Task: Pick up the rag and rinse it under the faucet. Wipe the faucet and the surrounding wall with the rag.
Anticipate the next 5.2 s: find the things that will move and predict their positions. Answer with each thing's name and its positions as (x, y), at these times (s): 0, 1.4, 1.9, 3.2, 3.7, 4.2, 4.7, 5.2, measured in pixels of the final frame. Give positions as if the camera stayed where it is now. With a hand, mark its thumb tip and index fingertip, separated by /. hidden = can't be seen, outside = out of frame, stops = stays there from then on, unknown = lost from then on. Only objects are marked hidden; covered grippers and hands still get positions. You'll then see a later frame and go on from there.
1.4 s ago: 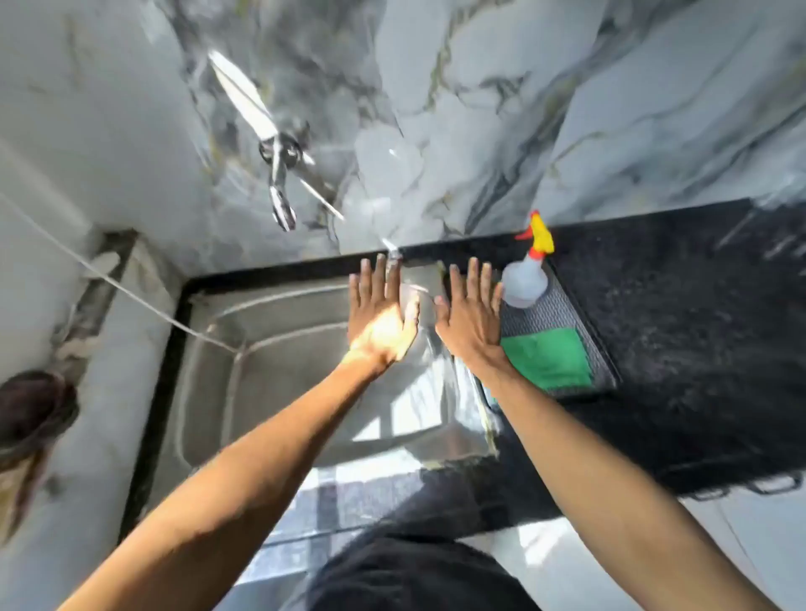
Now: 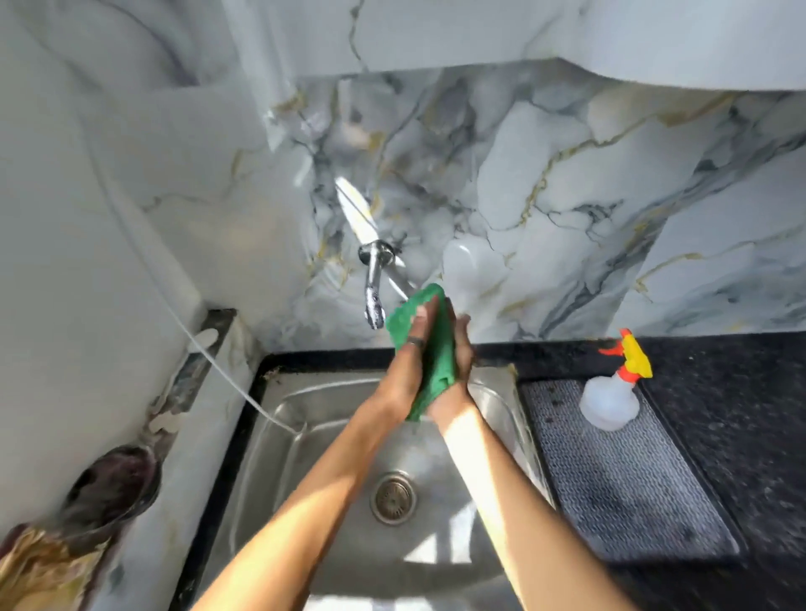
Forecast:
green rag: (428, 346) (363, 265) (398, 295) (375, 307) (305, 298) (375, 236) (363, 264) (366, 279)
left hand: (429, 301)/(444, 303) (336, 224)/(317, 189) (335, 222)/(317, 191) (351, 318)/(366, 300) (287, 289)/(311, 284) (383, 250)/(360, 227) (382, 293)/(379, 266) (382, 318)/(359, 287)
right hand: (455, 312)/(421, 305) (369, 304)/(364, 274) (409, 347)/(410, 292) (376, 313)/(390, 269) (393, 292)/(405, 251) (398, 251)/(403, 218) (400, 250)/(402, 223) (399, 253)/(405, 224)

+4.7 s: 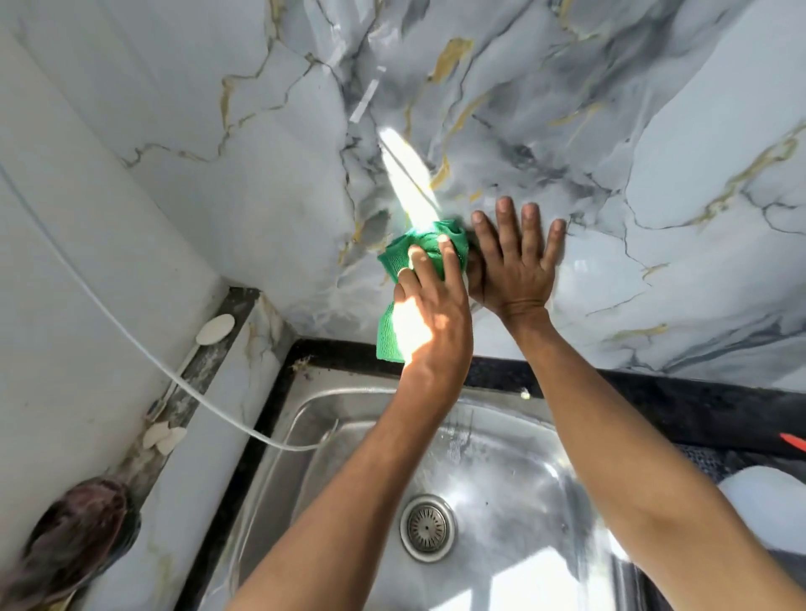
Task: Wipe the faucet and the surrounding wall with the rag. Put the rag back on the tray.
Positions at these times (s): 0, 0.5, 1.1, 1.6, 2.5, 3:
green rag: (413, 277) (412, 305) (425, 282) (425, 266) (466, 513) outside
left hand: (440, 308)/(441, 265) (435, 347)/(406, 299) (484, 301)/(453, 251) (425, 292)/(442, 244) (484, 513)/(492, 446) (623, 545)/outside
right hand: (475, 245)/(484, 204) (473, 249)/(489, 210) (471, 251)/(488, 207) (475, 251)/(487, 207) (511, 378)/(463, 341) outside/(755, 601)

